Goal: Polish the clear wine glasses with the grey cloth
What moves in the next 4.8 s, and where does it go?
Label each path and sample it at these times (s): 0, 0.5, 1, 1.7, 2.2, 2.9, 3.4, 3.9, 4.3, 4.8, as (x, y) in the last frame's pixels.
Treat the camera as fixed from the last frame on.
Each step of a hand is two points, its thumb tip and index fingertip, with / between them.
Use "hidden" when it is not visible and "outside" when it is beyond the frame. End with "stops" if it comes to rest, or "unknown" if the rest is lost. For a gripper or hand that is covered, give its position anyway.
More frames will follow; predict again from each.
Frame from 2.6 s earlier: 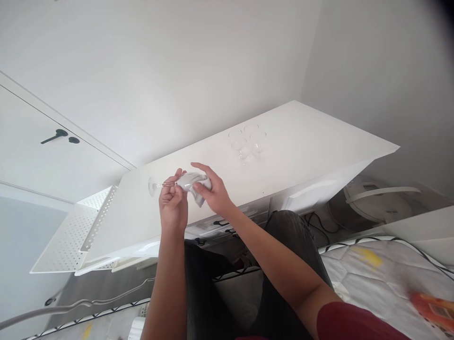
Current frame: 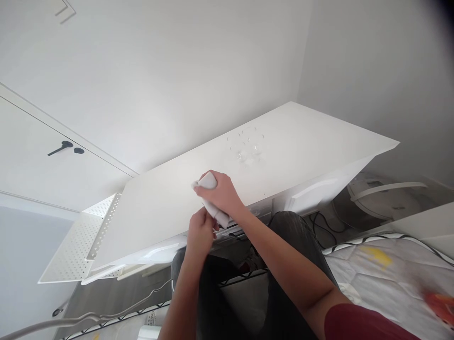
grey cloth: (211, 195) (219, 198) (213, 191) (200, 209) (195, 202) (199, 204) (204, 196) (208, 195) (215, 193) (212, 193)
clear wine glass: (209, 196) (207, 202) (207, 193) (190, 204) (184, 200) (177, 201) (183, 198) (188, 201) stops
left hand: (216, 211)/(212, 222) (215, 209)/(219, 218) (209, 210)/(213, 207) (196, 196)/(190, 193) (192, 190)/(187, 189) (171, 190)/(165, 194) (172, 193)/(166, 197) (182, 193)/(188, 193) (179, 197)/(184, 196) (173, 198)/(180, 196)
right hand: (197, 187)/(202, 186) (203, 182)/(201, 184) (199, 180)/(202, 184) (193, 225)/(192, 213) (193, 210)/(194, 206) (188, 203)/(192, 199) (206, 178)/(204, 181) (209, 179)/(208, 187) (210, 181)/(213, 188) (205, 185)/(211, 193)

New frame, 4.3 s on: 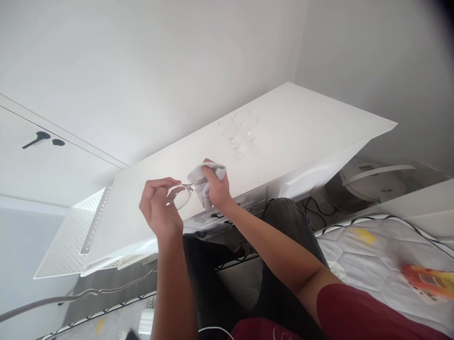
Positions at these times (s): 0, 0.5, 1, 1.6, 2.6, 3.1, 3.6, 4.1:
grey cloth: (206, 182) (202, 182) (202, 184) (205, 182) (206, 176) (213, 201) hidden hidden
clear wine glass: (180, 195) (178, 195) (179, 195) (177, 196) (185, 189) (172, 168) (249, 153) (258, 148)
left hand: (165, 188)/(171, 187) (160, 190)/(167, 187) (180, 193)/(180, 187) (157, 188)/(167, 178) (167, 176)/(176, 180) (172, 161)/(162, 162) (269, 153)/(256, 144) (273, 153)/(254, 139)
right hand: (199, 170)/(203, 177) (194, 174)/(201, 182) (197, 170)/(198, 178) (197, 172)/(205, 183) (200, 160)/(201, 173) (193, 192)/(198, 184) unknown

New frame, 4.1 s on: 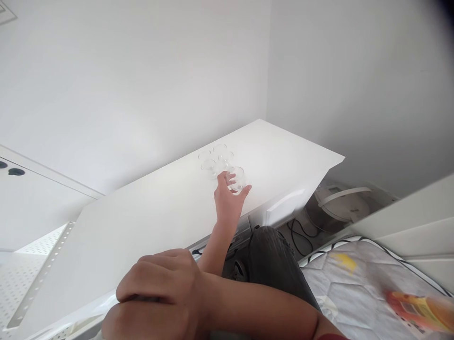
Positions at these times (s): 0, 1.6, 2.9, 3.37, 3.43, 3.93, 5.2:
grey cloth: hidden (200, 281) hidden (186, 301) (185, 303) (193, 294) hidden
clear wine glass: (206, 162) (206, 162) (205, 163) (131, 202) (115, 209) (97, 220) (91, 218)
clear wine glass: (214, 168) (214, 168) (212, 171) (144, 198) (130, 205) (119, 211) (116, 215)
left hand: (249, 186)/(231, 172) (248, 325)/(252, 328) (219, 183)/(221, 180) (161, 210)/(159, 205) (148, 215)/(145, 213) (134, 218)/(126, 219) (220, 202)/(218, 183)
right hand: outside/(119, 328) (186, 292)/(194, 278) unknown

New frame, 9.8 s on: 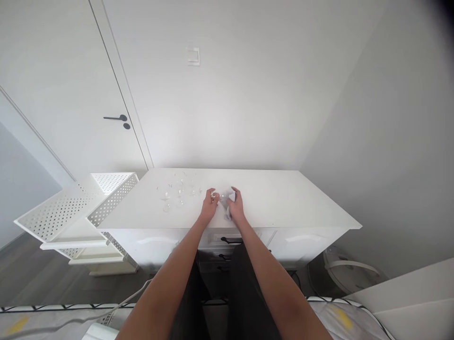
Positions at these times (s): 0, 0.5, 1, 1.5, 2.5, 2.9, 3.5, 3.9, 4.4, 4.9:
left hand: (218, 195)/(216, 191) (222, 198)/(221, 196) (220, 196)/(219, 198) (219, 195)/(218, 198) (221, 197)/(219, 197) (221, 197)/(219, 200) (221, 197)/(218, 200) (221, 198)/(218, 198) (222, 199)/(220, 197) (217, 195)/(216, 192)
right hand: (229, 200)/(233, 189) (228, 210)/(225, 192) (228, 210)/(224, 195) (228, 209)/(224, 195) (231, 208)/(230, 190) (230, 208)/(228, 191) (227, 210)/(225, 193) (230, 207)/(231, 194) (231, 207)/(232, 195) (238, 203)/(243, 194)

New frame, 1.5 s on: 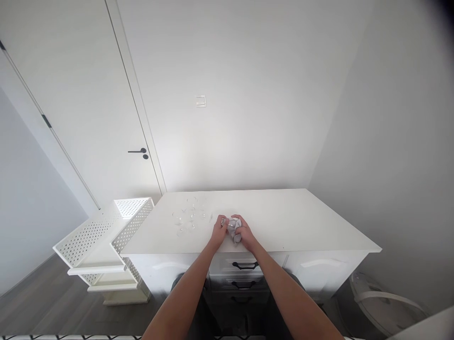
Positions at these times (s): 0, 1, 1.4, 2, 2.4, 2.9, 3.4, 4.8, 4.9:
grey cloth: (234, 229) (237, 227) (236, 229) (233, 229) (236, 227) (237, 228) (243, 223) (237, 205) (233, 203)
left hand: (229, 219)/(228, 221) (231, 220)/(228, 220) (230, 220)/(228, 223) (230, 220)/(228, 223) (231, 220)/(228, 221) (231, 222)/(229, 220) (227, 218)/(225, 215) (230, 223)/(229, 232) (229, 225)/(229, 233)
right hand: (238, 232)/(233, 217) (240, 230)/(238, 212) (239, 231)/(237, 213) (237, 232)/(234, 215) (240, 230)/(239, 217) (241, 229)/(240, 217) (247, 225)/(251, 215) (230, 219)/(232, 220) (228, 221)/(226, 219)

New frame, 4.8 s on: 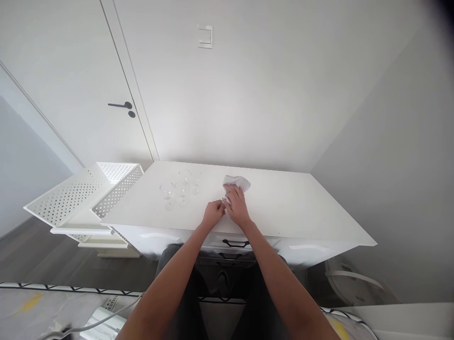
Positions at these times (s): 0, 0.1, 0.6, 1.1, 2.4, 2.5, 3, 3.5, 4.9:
grey cloth: (236, 185) (231, 183) (237, 202) (223, 188) (233, 194) (230, 198) (229, 200) (245, 192) (236, 200)
clear wine glass: (228, 197) (227, 195) (234, 203) (221, 193) (226, 193) (223, 197) (221, 196) (219, 195) (224, 201)
left hand: (224, 204)/(222, 213) (224, 205)/(223, 213) (229, 208)/(225, 216) (222, 206)/(219, 211) (225, 200)/(227, 201) (225, 201)/(226, 205) (221, 189)/(224, 189) (220, 191)/(221, 187) (220, 191)/(227, 192)
right hand: (226, 200)/(228, 201) (223, 202)/(221, 199) (230, 188)/(229, 195) (218, 191)/(221, 179) (229, 191)/(230, 188) (225, 195)/(227, 191) (227, 194)/(224, 194) (241, 199)/(242, 196) (239, 188)/(241, 184)

